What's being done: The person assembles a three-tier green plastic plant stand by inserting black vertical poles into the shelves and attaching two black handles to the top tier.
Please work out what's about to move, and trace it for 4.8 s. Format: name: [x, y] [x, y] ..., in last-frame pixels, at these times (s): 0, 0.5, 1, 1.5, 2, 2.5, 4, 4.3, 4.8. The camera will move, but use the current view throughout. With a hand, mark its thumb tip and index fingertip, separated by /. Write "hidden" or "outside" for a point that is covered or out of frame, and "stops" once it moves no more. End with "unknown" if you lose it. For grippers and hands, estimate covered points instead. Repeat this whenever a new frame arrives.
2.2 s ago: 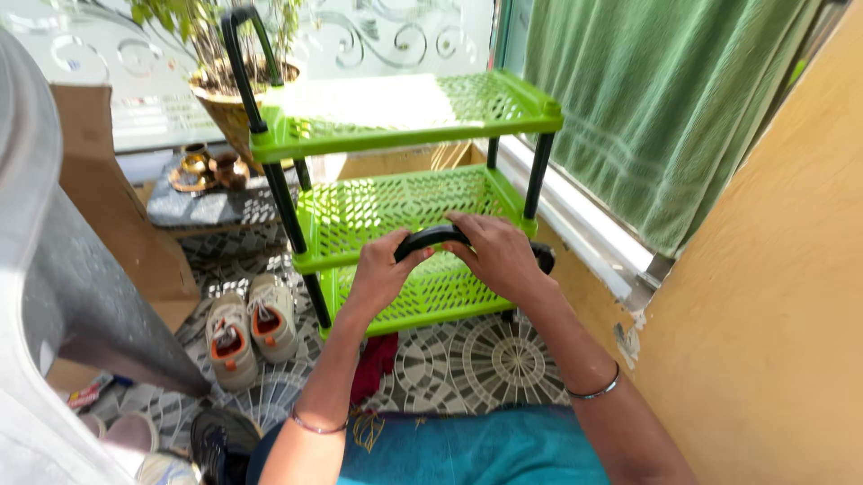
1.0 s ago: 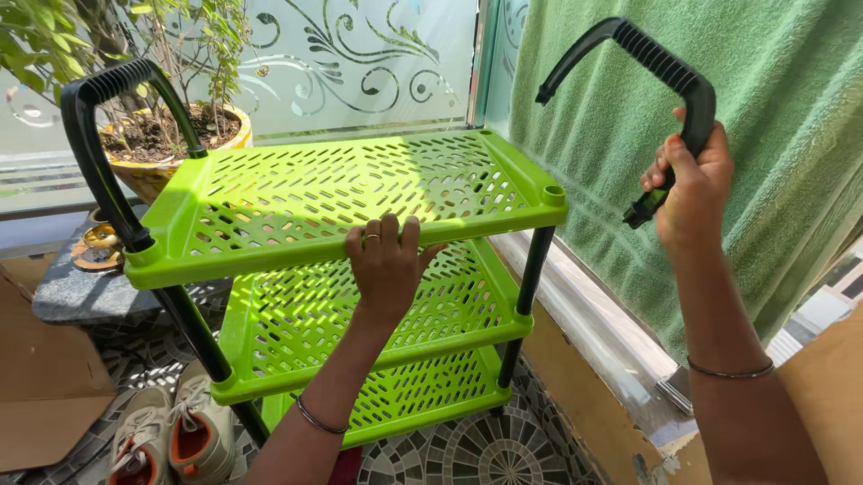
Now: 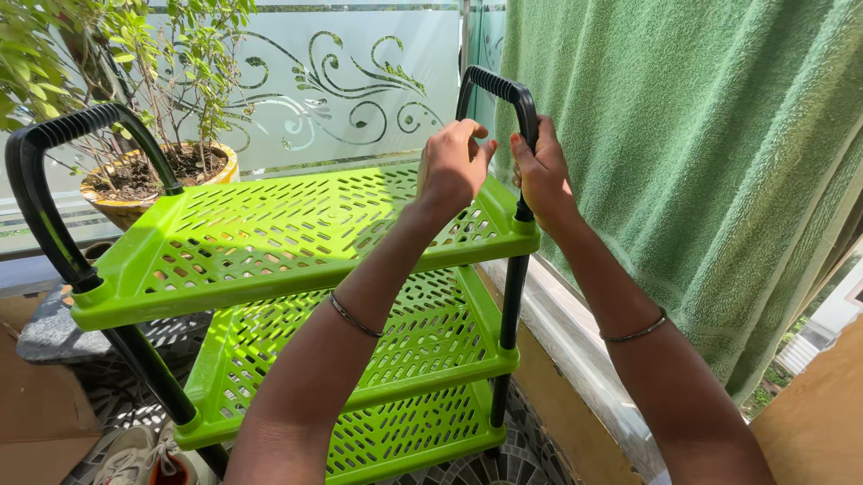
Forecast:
green three-tier plastic stand: [351, 317] [351, 317] [351, 317] [351, 317] [351, 317] [351, 317] [335, 324] stops
black U-shaped handle: [495, 85] [501, 94] [502, 97] [495, 91] [493, 93] [504, 90] [489, 96] [493, 96] [496, 106]
left hand: [494, 142]/[483, 135] [500, 123]/[502, 73] [487, 123]/[496, 80] [479, 139]/[454, 101] [463, 138]/[450, 109] [466, 144]/[465, 112] [457, 276]/[434, 252] [527, 180]/[493, 148] [541, 187]/[529, 196]
right hand: [514, 135]/[518, 128] [510, 137]/[514, 126] [509, 138]/[511, 126] [512, 135]/[510, 122] [516, 135]/[511, 121] [522, 130]/[514, 116] [525, 137]/[509, 135] [527, 137]/[516, 151] [469, 84]/[479, 77]

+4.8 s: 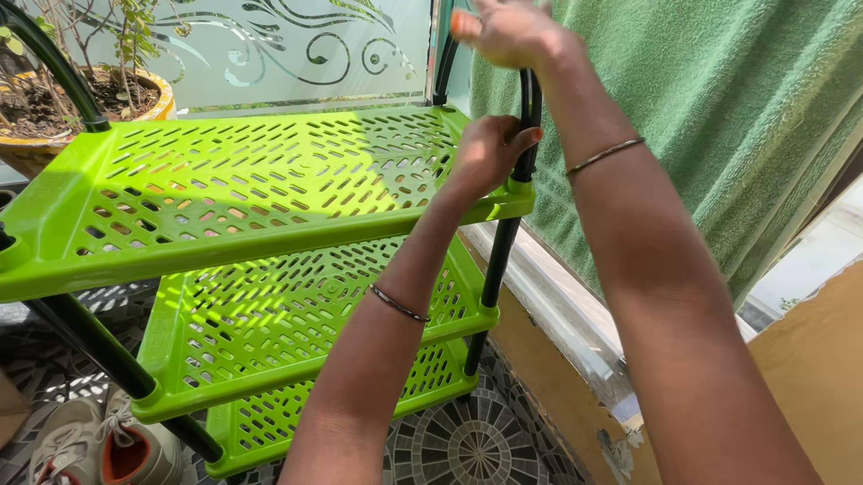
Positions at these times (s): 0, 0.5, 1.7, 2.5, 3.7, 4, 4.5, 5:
green three-tier plastic stand: [310, 286] [310, 286] [332, 299] [323, 309] stops
black U-shaped handle: [496, 34] [500, 35] [531, 32] [523, 41] [528, 42] [523, 42] [531, 39] [546, 46]
left hand: [539, 134]/[523, 143] [543, 142]/[526, 148] [361, 273]/[351, 231] [518, 46]/[529, 5] [526, 51]/[519, 29] [515, 46]/[515, 21] [533, 61]/[526, 24] [548, 70]/[561, 15]
right hand: [466, 3]/outside [480, 35]/outside [611, 111]/[564, 123] [471, 74]/[466, 58] [470, 77]/[466, 80] [470, 73]/[472, 61] [469, 64]/[466, 51] [463, 69]/[464, 70]

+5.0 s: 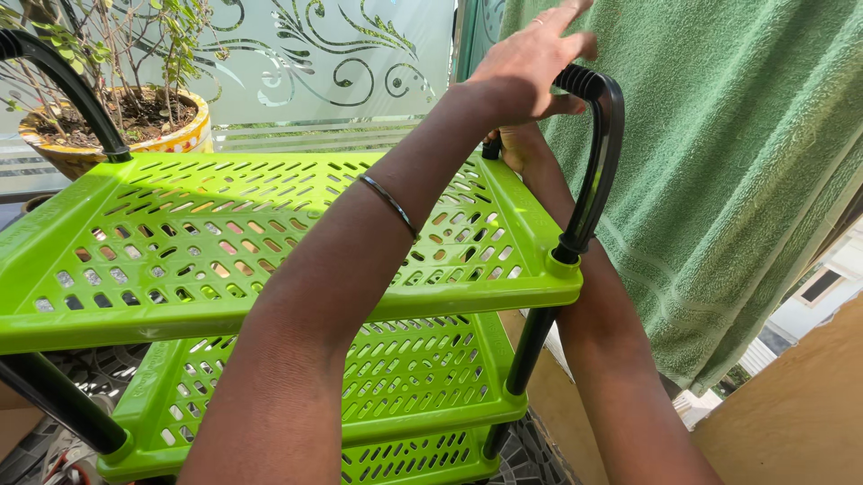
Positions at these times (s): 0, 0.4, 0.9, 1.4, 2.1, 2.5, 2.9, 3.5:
black U-shaped handle: [572, 79] [570, 70] [572, 76] [518, 78] [548, 71] [598, 78] [586, 66] [589, 58]
left hand: [572, 107]/[587, 52] [553, 82]/[564, 57] [533, 79]/[540, 73] [563, 126]/[588, 107] [572, 101]/[563, 85] [618, 108]/[627, 96] [610, 99]/[615, 83] [615, 89]/[610, 77]
right hand: [485, 101]/[486, 101] [501, 113]/[489, 111] outside [493, 83]/[475, 75] [514, 64]/[497, 71] [509, 94]/[493, 92] [502, 110]/[487, 94] [509, 108]/[493, 97]

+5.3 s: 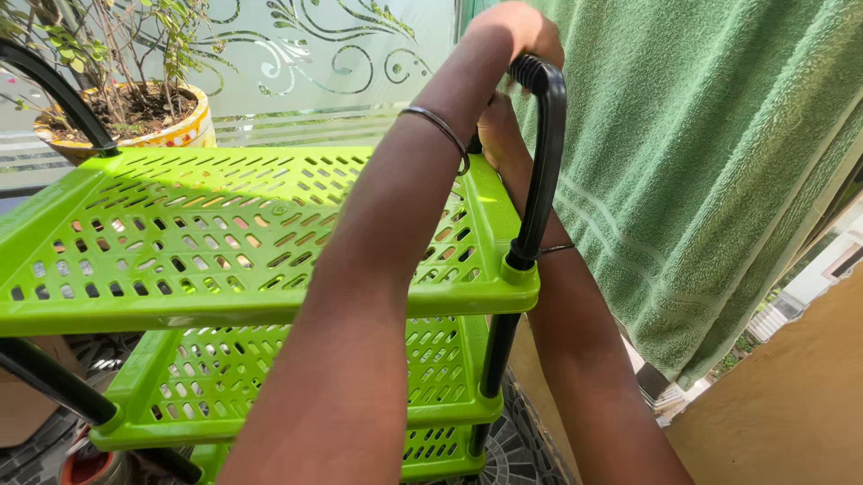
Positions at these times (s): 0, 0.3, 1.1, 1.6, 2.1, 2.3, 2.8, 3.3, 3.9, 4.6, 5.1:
black U-shaped handle: [526, 67] [517, 89] [546, 67] [553, 82] [547, 93] [544, 87] [544, 77] [548, 73] [546, 67] [565, 68] [571, 70]
right hand: [463, 101]/[468, 115] [461, 115]/[463, 116] [509, 185]/[511, 169] [514, 142]/[512, 115] [512, 162]/[519, 143] [506, 160]/[522, 138] [589, 263]/[541, 243] [564, 263]/[534, 263] [560, 276]/[535, 271] [598, 255]/[575, 247] [576, 184]/[560, 185]

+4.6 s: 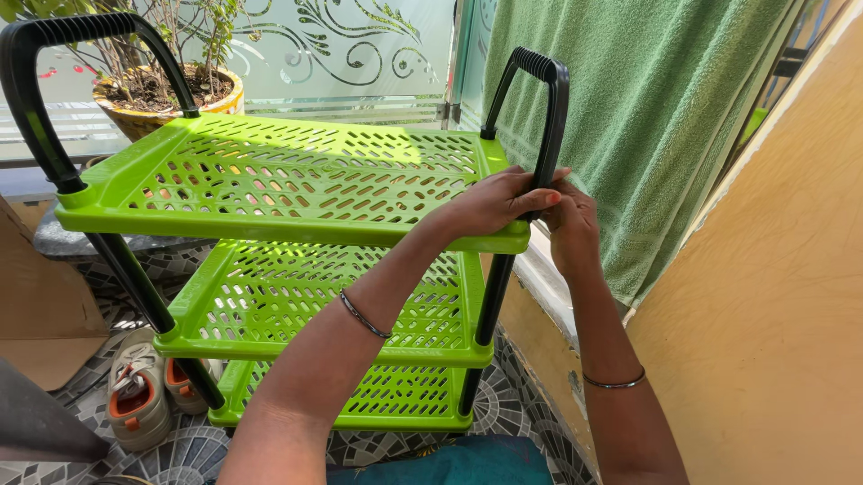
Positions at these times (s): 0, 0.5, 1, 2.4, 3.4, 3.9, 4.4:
black U-shaped handle: [537, 65] [541, 67] [532, 65] [536, 64] [553, 67] [537, 73] [525, 84]
left hand: [552, 198]/[558, 179] [537, 187]/[515, 134] [515, 147]/[522, 165] [505, 100]/[488, 98] [501, 111]/[496, 103] [500, 121]/[491, 108] [497, 129]/[488, 115]
right hand: [553, 186]/[538, 183] [536, 129]/[527, 133] [529, 128]/[524, 136] [518, 134]/[520, 135] [524, 132]/[521, 131] outside/[548, 2] [442, 57]/[444, 52]

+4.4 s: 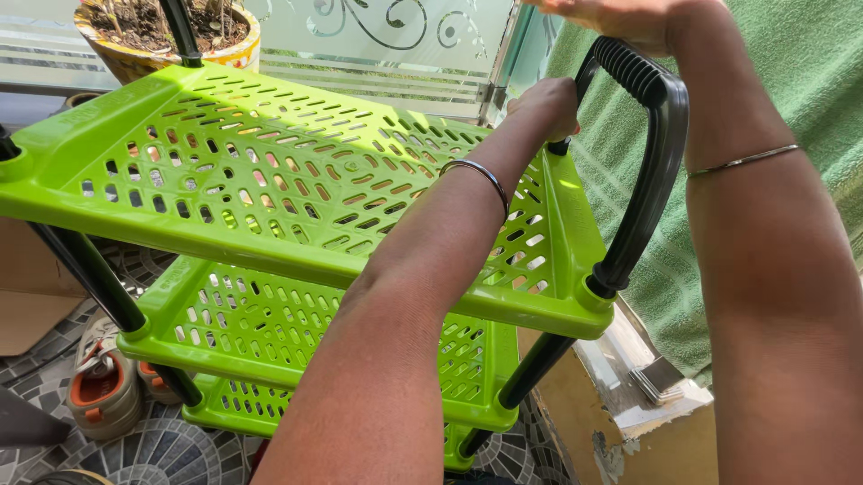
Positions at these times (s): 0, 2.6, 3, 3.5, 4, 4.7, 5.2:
green three-tier plastic stand: [317, 303] [317, 303] [297, 319] [308, 277] [305, 274] [320, 269] [340, 269]
black U-shaped handle: [630, 70] [669, 109] [625, 213] [603, 153] [599, 108] [624, 97] [602, 168]
right hand: [528, 17]/[528, 8] [632, 335]/[781, 261] [540, 296]/[564, 278] [541, 232]/[581, 213] [526, 238]/[560, 214] [530, 237]/[551, 224] [501, 312]/[526, 293]

